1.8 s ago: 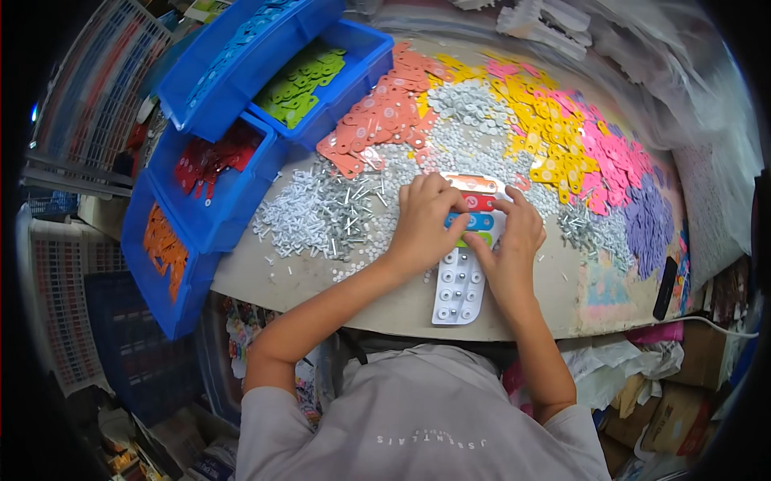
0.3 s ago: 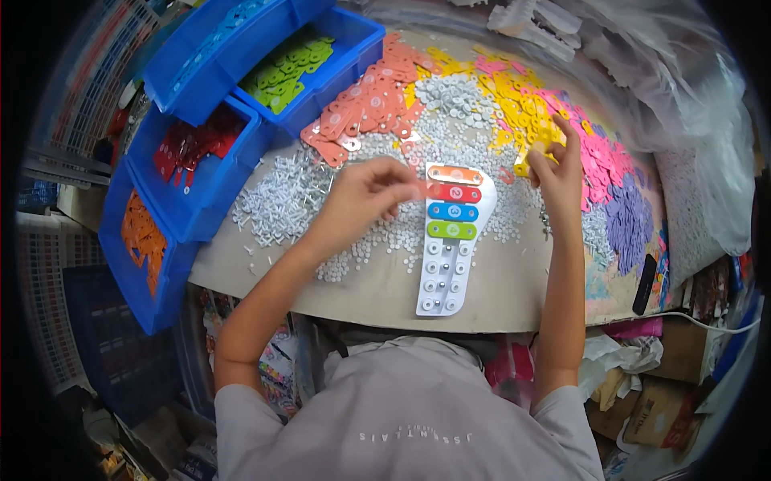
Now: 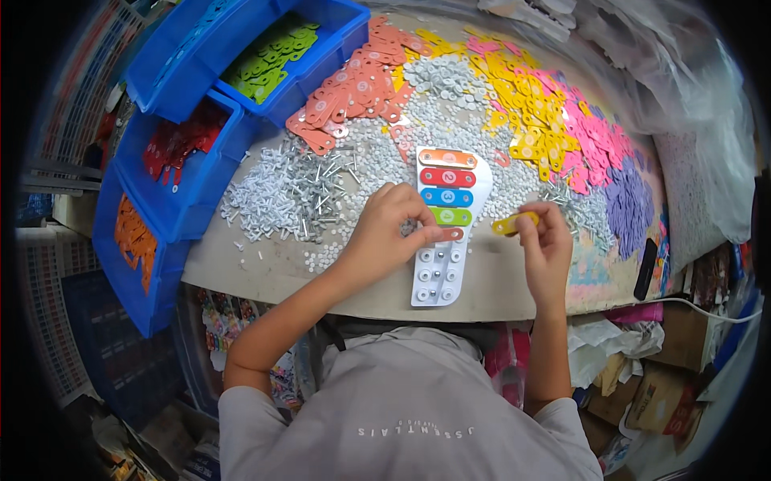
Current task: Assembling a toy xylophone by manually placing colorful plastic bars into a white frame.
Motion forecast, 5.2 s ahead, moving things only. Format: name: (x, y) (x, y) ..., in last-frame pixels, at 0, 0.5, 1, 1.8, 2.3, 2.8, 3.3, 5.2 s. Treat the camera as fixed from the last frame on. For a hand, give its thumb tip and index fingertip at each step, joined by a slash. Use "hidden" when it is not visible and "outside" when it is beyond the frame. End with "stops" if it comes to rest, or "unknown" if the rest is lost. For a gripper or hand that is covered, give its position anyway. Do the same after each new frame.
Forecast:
yellow xylophone bar: (514, 224) (476, 254) (442, 258) stops
left hand: (438, 234)/(426, 230) (443, 236)/(436, 225) (423, 257)/(410, 216) (409, 271)/(404, 256) (403, 264)/(403, 260) (402, 261)/(403, 257) (414, 270)/(403, 238) (402, 268)/(398, 248)
right hand: (520, 218)/(521, 209) (495, 248)/(494, 245) (457, 252)/(463, 251) (505, 115)/(508, 114) (496, 103)/(504, 103) (536, 121)/(543, 120) (462, 285)/(466, 277) (582, 200)/(579, 195)

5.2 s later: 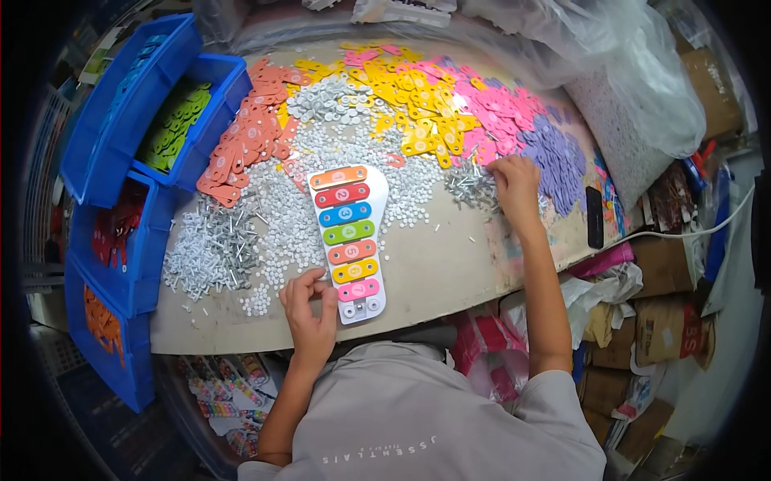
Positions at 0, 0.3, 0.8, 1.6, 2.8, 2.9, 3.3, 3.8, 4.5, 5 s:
left hand: (331, 291)/(321, 274) (331, 290)/(322, 274) (331, 289)/(322, 274) (368, 318)/(362, 302) (266, 294)/(259, 291) (230, 290)/(227, 286) (220, 285)/(218, 281) (244, 271)/(241, 261) (321, 174)/(323, 176) (332, 178)/(321, 185)
right hand: (498, 171)/(493, 167) (493, 170)/(491, 160) (505, 165)/(508, 162) (375, 313)/(375, 298) (413, 270)/(419, 279) (409, 272)/(415, 281) (453, 234)/(455, 237) (505, 199)/(508, 202) (375, 166)/(379, 161) (370, 167)/(383, 167)

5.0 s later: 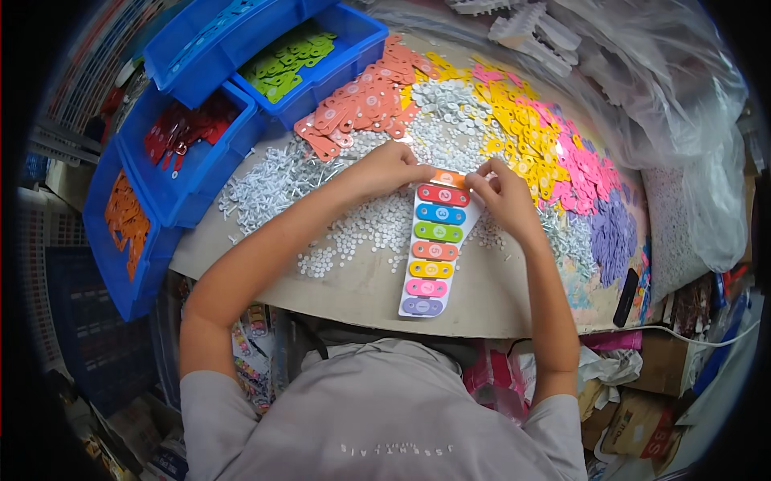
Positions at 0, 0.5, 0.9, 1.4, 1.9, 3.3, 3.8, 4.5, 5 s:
left hand: (431, 175)/(416, 177) (439, 175)/(427, 177) (344, 162)/(338, 163) (286, 236)/(286, 230) (292, 231)/(289, 226) (429, 184)/(412, 180) (436, 193)/(415, 188) (288, 194)/(288, 187) (282, 192)/(284, 186)
right hand: (470, 179)/(479, 185) (463, 178)/(477, 194) (554, 206)/(555, 206) (568, 251)/(571, 246) (571, 248)/(573, 248) (460, 197)/(477, 183) (456, 198)/(471, 186) (563, 248)/(567, 243) (567, 251)/(568, 253)

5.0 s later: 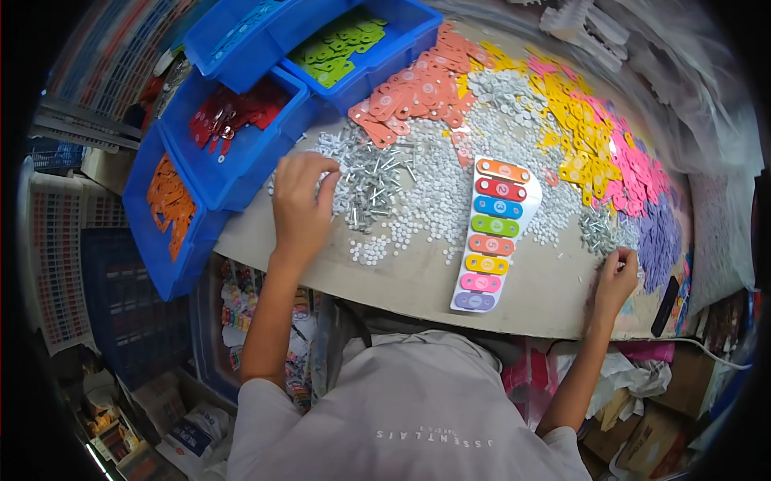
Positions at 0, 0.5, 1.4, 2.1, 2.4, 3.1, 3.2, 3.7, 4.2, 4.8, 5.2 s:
white plastic pin: hidden (456, 192) (481, 200) hidden hidden (480, 202) stops
white plastic pin: hidden (537, 208) (516, 208) hidden hidden (514, 210) stops
white plastic pin: hidden hidden hidden hidden hidden hidden hidden (417, 194) (477, 217) (478, 219) hidden
left hand: (336, 177)/(338, 172) (451, 200)/(450, 189) (477, 199)/(478, 197) (486, 205)/(472, 181) (486, 201)/(473, 177) (355, 168)/(353, 164) (356, 167)/(354, 161) (412, 192)/(413, 191) (474, 218)/(479, 218) (475, 222)/(478, 223) (472, 221)/(462, 208)
right hand: (613, 253)/(615, 254) (540, 210)/(540, 202) (516, 210)/(531, 199) (512, 208)/(527, 181) (514, 208)/(528, 181) (615, 250)/(619, 249) (616, 249)/(619, 249) (617, 251)/(620, 247) (609, 234)/(611, 233) (586, 225)/(588, 218) (616, 264)/(617, 262)

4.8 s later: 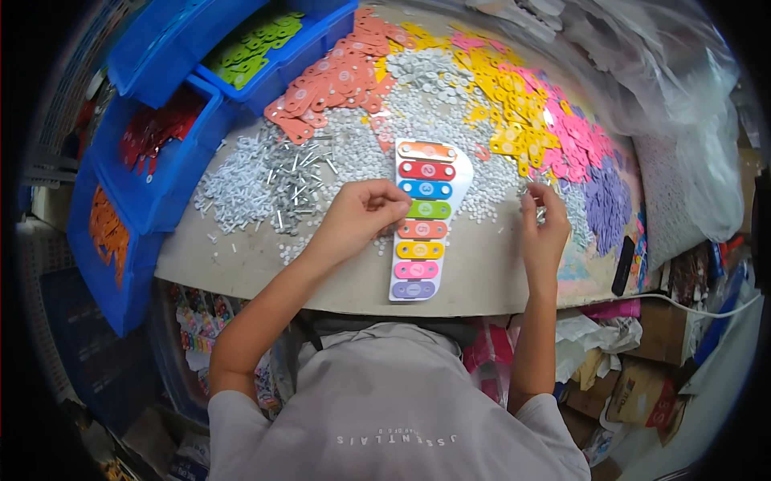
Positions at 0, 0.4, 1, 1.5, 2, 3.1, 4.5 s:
left hand: (407, 208)/(410, 209) (404, 207)/(393, 195) (410, 206)/(392, 176) (414, 205)/(401, 178) (418, 208)/(405, 193) (305, 173)/(303, 171) (282, 184)/(275, 183)
right hand: (528, 198)/(529, 190) (565, 233)/(567, 231) (562, 222)/(562, 221) (458, 209)/(463, 206) (459, 213)/(467, 213) (566, 209)/(570, 207) (510, 222)/(504, 228)

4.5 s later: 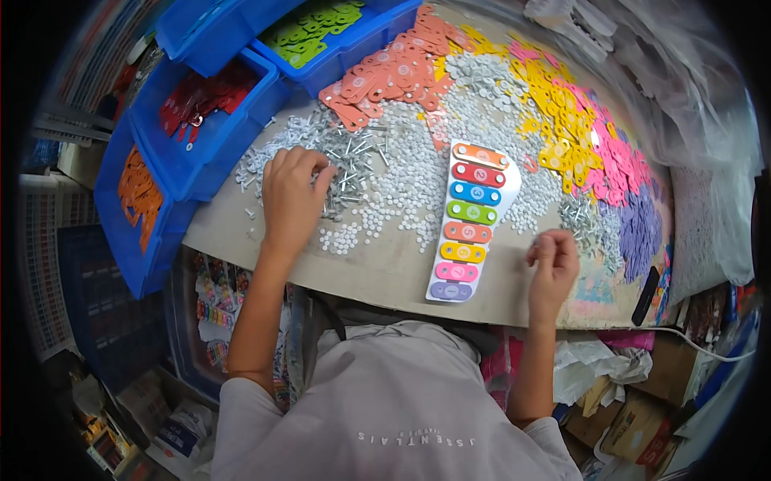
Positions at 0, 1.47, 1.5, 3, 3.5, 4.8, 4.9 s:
white plastic pin: (536, 242) (485, 236) stops
white plastic pin: hidden hidden hidden (310, 181) (445, 248) hidden hidden
white plastic pin: hidden hidden hidden (607, 249) (483, 251) hidden hidden
left hand: (328, 169)/(321, 167) (460, 230)/(437, 198) (463, 231)/(439, 198) (317, 189)/(312, 186) (439, 255)/(447, 248) (444, 246)/(439, 216) (441, 251)/(434, 215)
right hand: (547, 235)/(541, 241) (481, 230)/(480, 250) (483, 231)/(483, 252) (602, 251)/(604, 250) (485, 258)/(492, 255) (466, 252)/(468, 250) (480, 249)/(477, 250)

